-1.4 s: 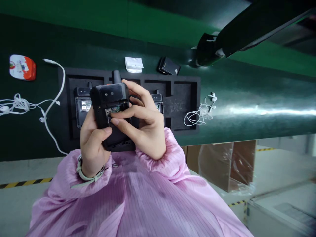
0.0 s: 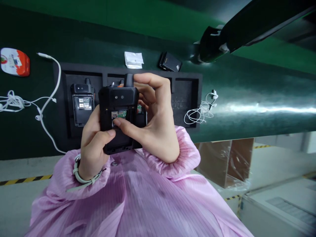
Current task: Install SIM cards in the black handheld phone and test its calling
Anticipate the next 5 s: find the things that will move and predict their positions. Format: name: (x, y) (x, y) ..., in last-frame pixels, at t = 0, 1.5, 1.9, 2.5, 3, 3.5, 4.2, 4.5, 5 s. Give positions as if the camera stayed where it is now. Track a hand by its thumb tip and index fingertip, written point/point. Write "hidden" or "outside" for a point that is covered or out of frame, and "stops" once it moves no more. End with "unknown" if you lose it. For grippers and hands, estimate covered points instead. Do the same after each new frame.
left hand: (114, 132)/(119, 102) (113, 131)/(119, 104) (110, 127)/(121, 104) (102, 124)/(120, 104) (101, 123)/(118, 107) unknown
right hand: (112, 120)/(131, 78) (120, 123)/(129, 74) (113, 135)/(128, 78) (115, 125)/(131, 78) (119, 129)/(143, 81) (107, 137)/(113, 125) (123, 124)/(120, 126) (123, 124)/(121, 125) (124, 126)/(121, 127)

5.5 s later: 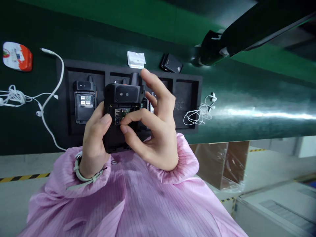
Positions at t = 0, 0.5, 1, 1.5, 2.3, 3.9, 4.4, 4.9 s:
black handheld phone: (123, 117) (124, 118) (124, 117) (115, 119) (114, 118) (84, 136) (87, 148) (91, 143)
black battery pack: (171, 64) (171, 64) (171, 64) (171, 64) (171, 64) (171, 64) (195, 38) (207, 25)
left hand: (107, 113)/(127, 101) (108, 116)/(128, 102) (109, 116)/(128, 103) (107, 114)/(118, 110) (104, 115)/(116, 110) (88, 130)/(89, 118) (82, 141)/(90, 123) (84, 132)/(95, 116)
right hand: (126, 125)/(123, 126) (123, 119)/(144, 67) (119, 118)/(133, 66) (110, 121)/(117, 85) (112, 128)/(119, 81) (176, 114)/(169, 116) unknown

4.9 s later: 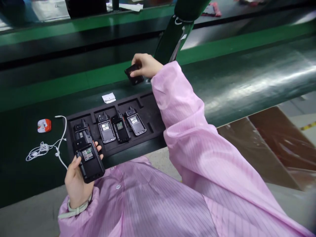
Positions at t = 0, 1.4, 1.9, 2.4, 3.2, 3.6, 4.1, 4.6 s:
black handheld phone: (89, 160) hidden (95, 132) (95, 135) (100, 138) (101, 136) (101, 135) (97, 137)
black battery pack: (134, 74) (99, 137) (101, 135) (99, 136) (103, 141) (107, 139) (106, 139) (102, 139)
right hand: (131, 78)/(131, 70) (100, 148)/(93, 140) (100, 149)/(97, 129) (100, 146)/(93, 127) (98, 160)/(94, 125) (100, 158)/(101, 125) (103, 159)/(100, 126) (99, 148)/(94, 122)

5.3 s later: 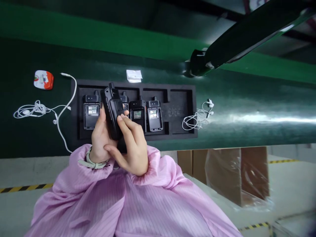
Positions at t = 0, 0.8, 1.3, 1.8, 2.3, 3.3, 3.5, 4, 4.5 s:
black handheld phone: (113, 113) (117, 121) (116, 108) (109, 107) (108, 104) (109, 107) (109, 107) (110, 110) (106, 122)
black battery pack: (117, 116) (122, 125) hidden hidden hidden hidden hidden hidden hidden
left hand: (102, 106)/(118, 103) (119, 121)/(118, 113) (115, 105)/(119, 107) (109, 103)/(110, 105) (109, 101)/(110, 104) (107, 107)/(109, 108) (107, 107)/(111, 107) (106, 110)/(111, 107) (98, 124)/(108, 117)
right hand: (106, 144)/(115, 118) (115, 143)/(122, 117) (118, 114)/(117, 105) (115, 118)/(113, 100) (114, 116)/(113, 97) (116, 119)/(116, 96) (116, 120)/(116, 96) (115, 121)/(114, 101) (111, 128)/(112, 108)

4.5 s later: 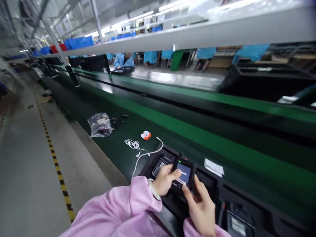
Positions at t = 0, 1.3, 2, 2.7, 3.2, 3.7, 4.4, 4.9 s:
black handheld phone: (182, 175) (192, 162) (196, 169) (197, 169) (197, 169) (197, 169) (195, 167) (195, 167)
left hand: (184, 169)/(187, 173) (197, 159)/(193, 161) (203, 168)/(197, 169) (201, 167)/(200, 169) (201, 168)/(198, 170) (201, 168)/(199, 170) (202, 166)/(195, 168) (203, 165)/(196, 165)
right hand: (183, 184)/(189, 172) (190, 178)/(200, 157) (199, 172)/(198, 167) (199, 172)/(201, 172) (199, 172)/(201, 172) (199, 172)/(201, 172) (197, 169)/(197, 168) unknown

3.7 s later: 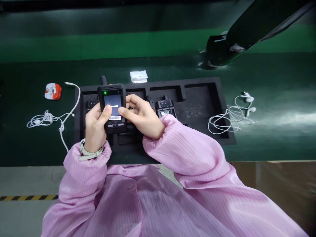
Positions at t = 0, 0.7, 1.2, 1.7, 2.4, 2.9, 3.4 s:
left hand: (113, 104)/(115, 106) (111, 101)/(111, 108) (109, 100)/(111, 103) (109, 102)/(110, 102) (117, 104)/(117, 106) stops

